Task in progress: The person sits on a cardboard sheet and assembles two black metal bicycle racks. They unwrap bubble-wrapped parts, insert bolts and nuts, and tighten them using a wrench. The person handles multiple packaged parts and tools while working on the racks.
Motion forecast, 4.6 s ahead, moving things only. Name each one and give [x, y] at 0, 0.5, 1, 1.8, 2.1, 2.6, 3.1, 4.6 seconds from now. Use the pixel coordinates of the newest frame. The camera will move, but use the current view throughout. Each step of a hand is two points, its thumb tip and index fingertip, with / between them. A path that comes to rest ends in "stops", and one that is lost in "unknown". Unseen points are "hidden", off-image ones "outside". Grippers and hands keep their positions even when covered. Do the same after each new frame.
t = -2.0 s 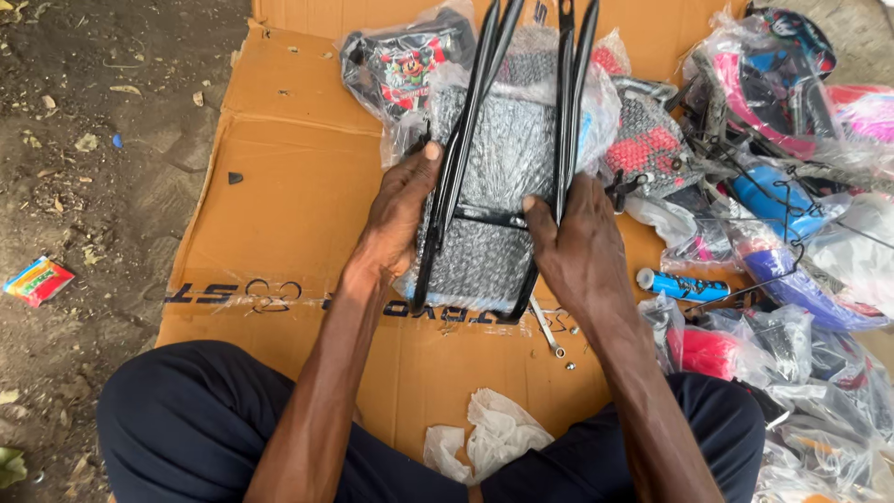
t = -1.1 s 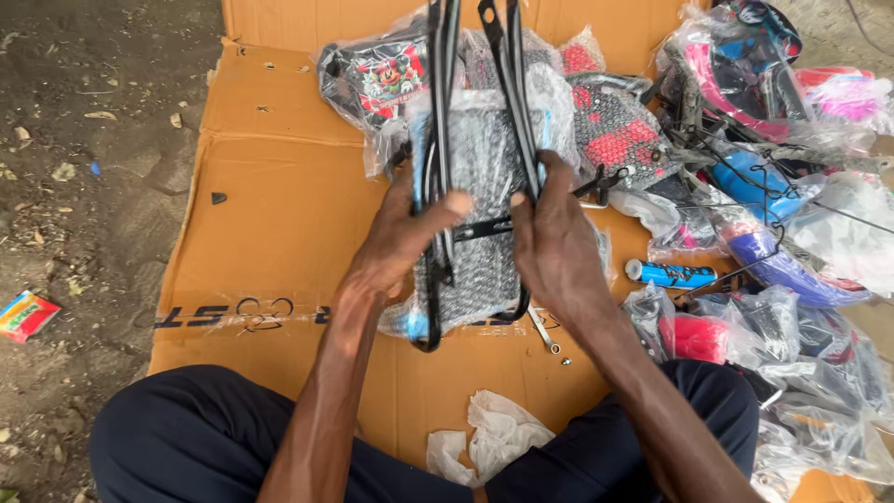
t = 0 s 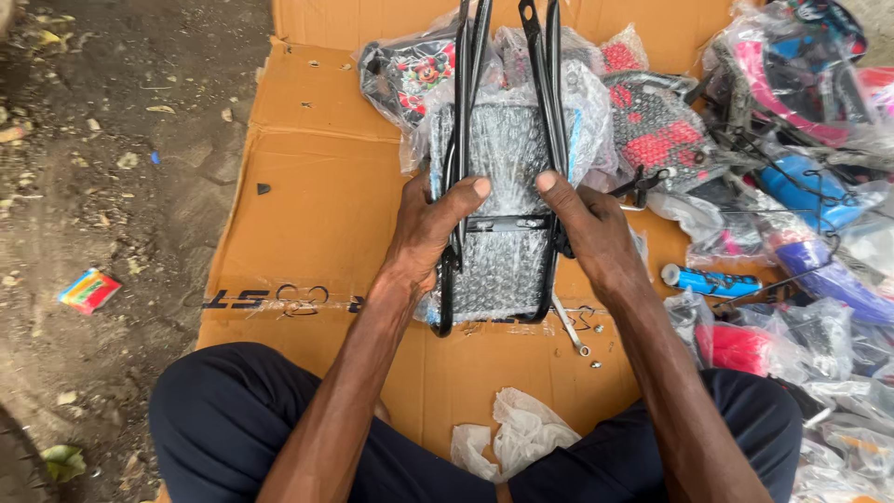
small silver nut: hidden hidden hidden hidden [514, 290] [559, 239] hidden hidden
left hand: [482, 184]/[483, 170] [469, 187]/[468, 172] [479, 192]/[475, 195] [464, 172]/[472, 165] [468, 177]/[468, 162] [468, 175]/[472, 160] [475, 183]/[477, 176] [471, 178]/[468, 159]
right hand: [550, 179]/[555, 210] [477, 253]/[483, 233] [497, 233]/[496, 230] [514, 328]/[506, 314] [540, 293]/[512, 288] [552, 255]/[560, 235] [540, 233]/[527, 223] [537, 252]/[534, 241]

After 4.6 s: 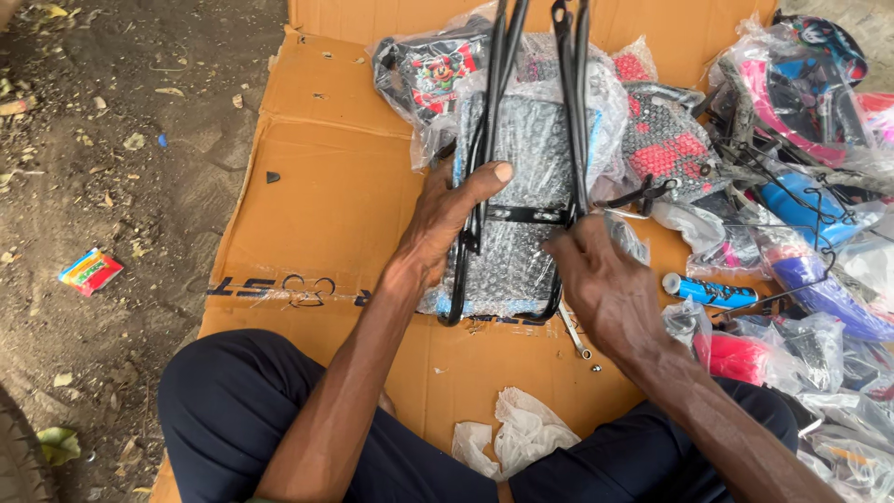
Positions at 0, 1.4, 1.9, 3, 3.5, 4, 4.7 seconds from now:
black metal bicycle rack with bubble-wrapped pad: [525, 183] [524, 182] [528, 182] [527, 185] [508, 177] [518, 178] [518, 177]
left hand: [501, 174]/[494, 156] [504, 168]/[505, 167] [508, 170]/[511, 173] [507, 172]/[508, 175] [478, 165]/[490, 171] [487, 163]/[491, 163] [494, 164]/[493, 168]
right hand: [557, 251]/[555, 240] [543, 236]/[564, 211] [548, 234]/[564, 217] [549, 227]/[562, 214] [540, 266]/[550, 244] [575, 273]/[577, 259] [525, 240]/[523, 222]

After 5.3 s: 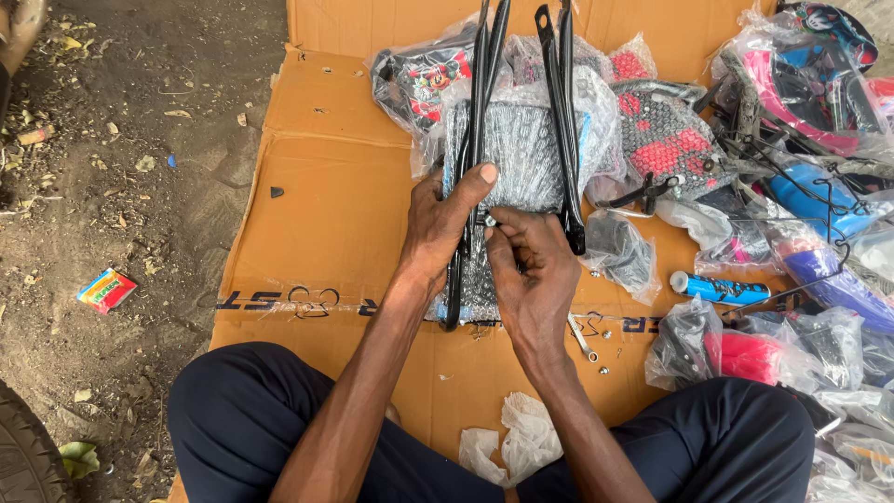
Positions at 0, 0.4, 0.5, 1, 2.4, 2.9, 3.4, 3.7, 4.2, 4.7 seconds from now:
small silver nut: hidden hidden hidden hidden hidden [547, 230] [540, 230] [539, 226] [539, 223] [530, 218]
left hand: [488, 176]/[487, 174] [490, 173]/[486, 170] [491, 174]/[488, 171] [492, 176]/[488, 167] [488, 177]/[487, 167] [496, 182]/[494, 170] [493, 180]/[492, 176] [494, 181]/[493, 173] [494, 181]/[488, 170] [454, 171]/[474, 174]
right hand: [492, 235]/[495, 214] [487, 234]/[503, 217] [489, 232]/[497, 218] [489, 231]/[499, 224] [509, 233]/[520, 225] [552, 236]/[583, 201] [542, 236]/[551, 223] [548, 240]/[554, 223] [551, 235]/[552, 220] [539, 263]/[562, 233]

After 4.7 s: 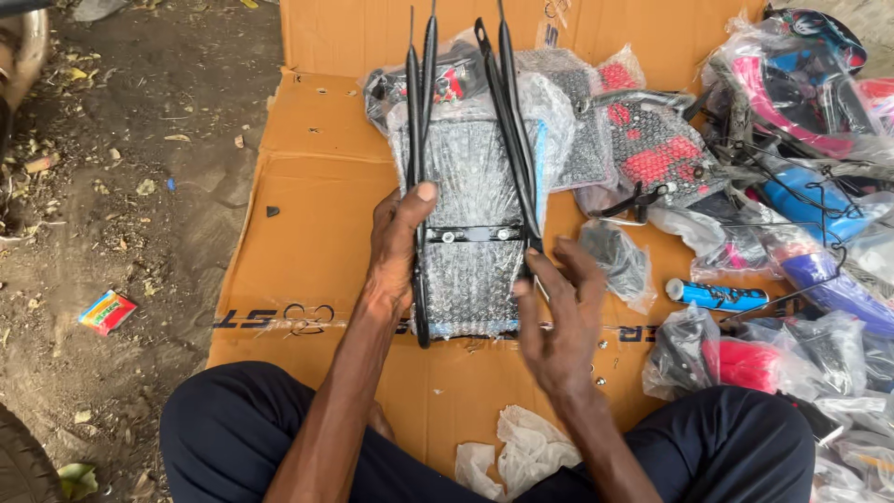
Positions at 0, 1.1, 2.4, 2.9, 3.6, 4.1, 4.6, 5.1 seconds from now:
black metal bicycle rack with bubble-wrapped pad: [471, 201] [475, 205] [445, 167] [444, 173] [446, 173] [450, 179] stops
silver ring wrench: hidden hidden [516, 251] [421, 276] [522, 242] [488, 289] [482, 285] [512, 262]
small silver nut: [503, 235] [508, 234] [483, 196] [481, 203] [483, 204] [493, 211] stops
small silver nut: [448, 236] [457, 243] [431, 210] [431, 217] [433, 216] [436, 223] stops
left hand: [424, 192]/[448, 193] [454, 182]/[446, 156] [425, 157]/[394, 120] [426, 163]/[391, 125] [437, 169]/[406, 124] [437, 174]/[413, 132] [442, 178]/[380, 120] [443, 179]/[399, 125]
right hand: [512, 279]/[533, 249] [521, 272]/[522, 274] [514, 250]/[504, 248] [458, 258]/[447, 264] [514, 245]/[512, 251] [488, 267]/[473, 281] [490, 259]/[478, 275] [511, 254]/[505, 269]

